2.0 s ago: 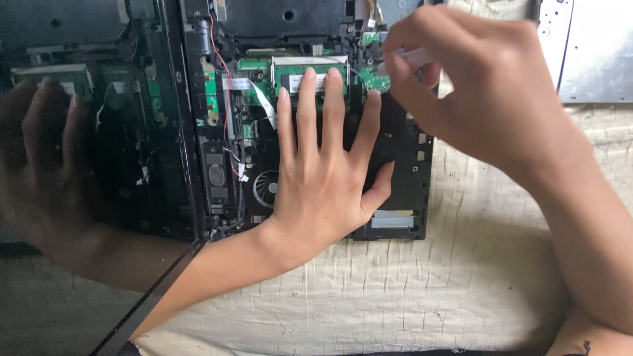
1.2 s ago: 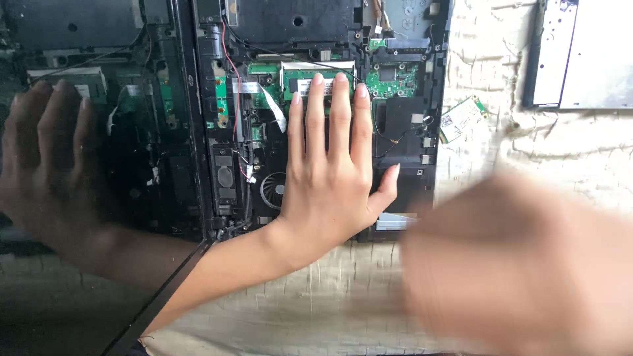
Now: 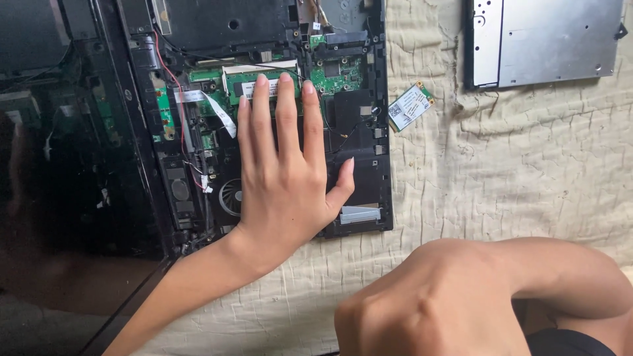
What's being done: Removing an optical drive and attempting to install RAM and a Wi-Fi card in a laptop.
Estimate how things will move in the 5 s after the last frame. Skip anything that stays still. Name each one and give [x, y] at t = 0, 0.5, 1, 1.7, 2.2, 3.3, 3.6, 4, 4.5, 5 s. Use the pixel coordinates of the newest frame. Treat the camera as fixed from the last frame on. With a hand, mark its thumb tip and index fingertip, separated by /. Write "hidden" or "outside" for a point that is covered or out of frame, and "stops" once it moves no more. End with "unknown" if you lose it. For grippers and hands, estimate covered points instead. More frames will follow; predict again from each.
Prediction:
white pen-shaped screwdriver: hidden [490, 105] [459, 124] [466, 107] [458, 111] [487, 99] [483, 99] [477, 100] [455, 91] [466, 67]
small metal screwdriver bit: hidden [473, 150] [459, 139] [453, 151] [445, 152] [456, 134] [453, 135] [436, 125] [413, 111] [428, 83]
left hand: [349, 156]/[309, 85] [348, 157]/[307, 86] [349, 158]/[307, 87] [349, 161]/[306, 89] [350, 161]/[310, 90] [351, 162]/[320, 90] [351, 161]/[320, 89] [351, 162]/[324, 89] [358, 163]/[365, 104] [388, 212]/[403, 168]
right hand: outside/[433, 335] [472, 98]/[432, 54] [465, 95]/[442, 77] [449, 106]/[430, 67] [459, 105]/[431, 69] [468, 93]/[451, 53] [460, 101]/[439, 60] [455, 95]/[435, 60] [436, 94]/[420, 73] [454, 60]/[442, 50]

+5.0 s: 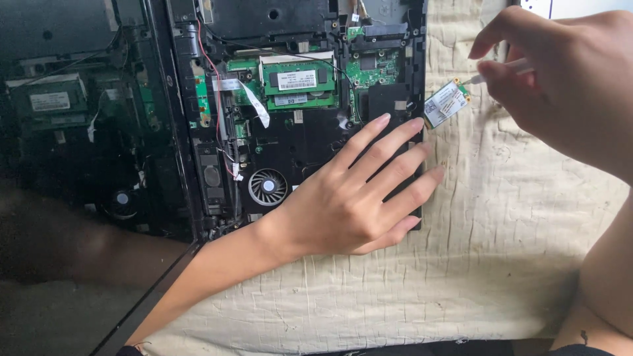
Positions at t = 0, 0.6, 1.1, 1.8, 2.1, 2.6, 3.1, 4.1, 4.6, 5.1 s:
white pen-shaped screwdriver: [509, 68] [497, 65] [522, 63] [494, 67] [494, 68] [503, 64] [498, 65] [491, 62] [495, 59] [522, 47]
left hand: [416, 212]/[436, 168] [405, 196]/[428, 154] [399, 196]/[423, 154] [399, 192]/[417, 150] [400, 192]/[418, 149] [399, 191]/[416, 150] [398, 191]/[415, 150] [401, 186]/[414, 145] stops
right hand: [496, 60]/[484, 50] [480, 64]/[472, 49] [497, 71]/[487, 35] [462, 64]/[462, 53] [469, 71]/[462, 48] [471, 58]/[474, 58] [484, 72]/[465, 44] [468, 70]/[454, 47] [470, 78]/[457, 48] [476, 62]/[467, 53]

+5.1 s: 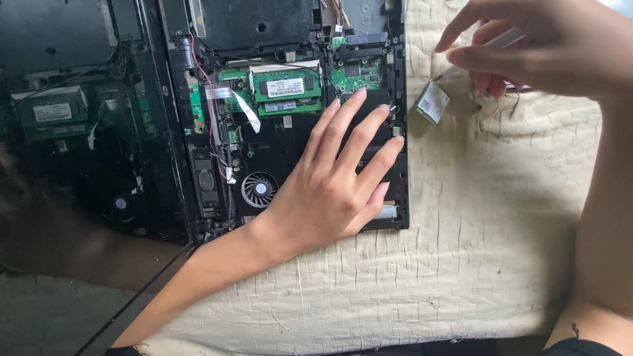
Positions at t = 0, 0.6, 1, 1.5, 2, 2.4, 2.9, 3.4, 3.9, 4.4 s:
small green Wi-Fi card with white label: [432, 102] [420, 79] [370, 130] [368, 156] [318, 126] [317, 123] [315, 125] [338, 144] [343, 142] [353, 131]
white pen-shaped screwdriver: [497, 44] [506, 44] [459, 95] [469, 90] [438, 87] [418, 97] [424, 92] [432, 137] [426, 144] [390, 97]
small metal screwdriver bit: [438, 78] [446, 76] [393, 130] [381, 120] [354, 103] [349, 103] [354, 99] hidden hidden hidden
left hand: [386, 179]/[396, 136] [379, 168]/[408, 136] [409, 176]/[356, 107] [392, 187]/[365, 110] [284, 134]/[356, 116] [282, 128]/[358, 111] [281, 131]/[358, 112] [320, 172]/[365, 116] [332, 173]/[366, 114] [358, 171]/[355, 103]
right hand: [455, 59]/[447, 51] [489, 59]/[463, 30] [445, 123]/[435, 84] [435, 112]/[440, 85] [419, 90]/[426, 77] [382, 96]/[386, 94] [391, 95]/[392, 95] [386, 124]/[381, 115] [397, 112]/[384, 102] [382, 91]/[378, 74]

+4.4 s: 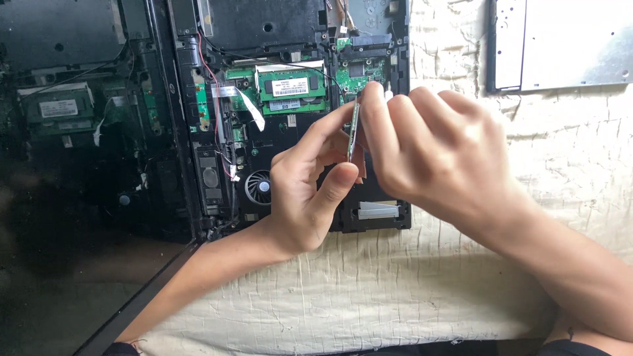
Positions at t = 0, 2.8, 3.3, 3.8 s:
white pen-shaped screwdriver: [389, 97] [449, 122] stops
left hand: [357, 169]/[356, 104] [363, 170]/[368, 112] stops
right hand: [382, 93]/[377, 76] [443, 68]/[457, 25] unknown

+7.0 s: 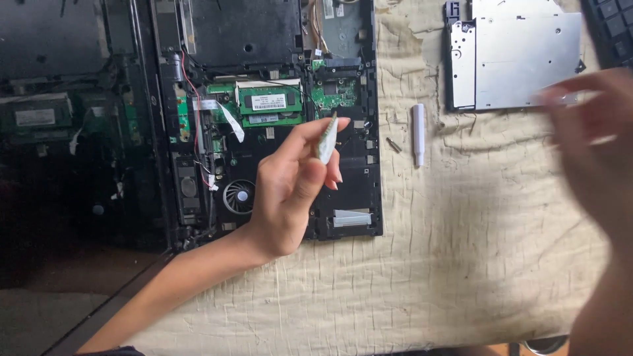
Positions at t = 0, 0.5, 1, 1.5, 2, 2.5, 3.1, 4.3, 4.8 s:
small green Wi-Fi card with white label: [326, 139] [304, 135] [303, 138] [299, 134] [302, 124] [305, 128] stops
white pen-shaped screwdriver: [418, 134] [401, 121] [392, 147] [429, 113] [442, 127] [428, 136] [416, 126] [405, 108] [402, 106]
small metal screwdriver bit: [394, 144] [394, 144] [394, 144] [394, 144] [394, 144] [394, 144] [383, 128] hidden hidden
left hand: [318, 160]/[346, 119] [276, 141]/[335, 129] [278, 136]/[334, 132] [272, 134]/[330, 131] [280, 123]/[330, 118] [287, 129]/[330, 120] [285, 135]/[332, 124] [293, 129]/[334, 124] [290, 135]/[334, 125]
right hand: [500, 108]/[509, 105] [409, 138]/[417, 137] [380, 145]/[403, 127] [419, 131]/[412, 103] [443, 139]/[442, 133] [426, 150]/[427, 145] [405, 145]/[405, 117] [395, 126]/[395, 116] [386, 124]/[381, 112]

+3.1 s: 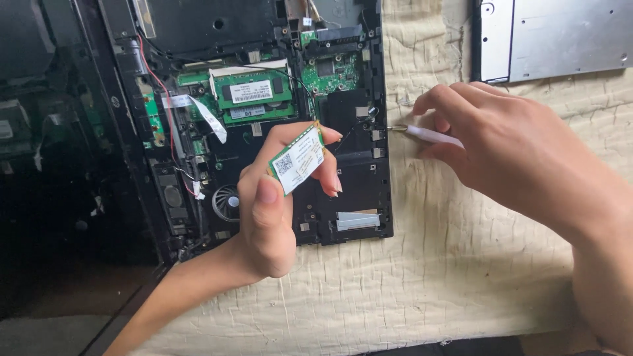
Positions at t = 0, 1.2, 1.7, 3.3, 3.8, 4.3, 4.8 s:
white pen-shaped screwdriver: [440, 138] [425, 109] [427, 111] hidden hidden [400, 156] hidden
small metal screwdriver bit: [399, 129] hidden hidden hidden hidden [330, 123] [322, 131]
left hand: [269, 177]/[334, 136] [279, 167]/[337, 136] [275, 176]/[337, 139] [261, 166]/[334, 130] [258, 162]/[330, 130] [255, 167]/[332, 131] [251, 171]/[325, 134]
right hand: [424, 148]/[425, 115] [413, 126]/[413, 115] [402, 123]/[396, 110] unknown

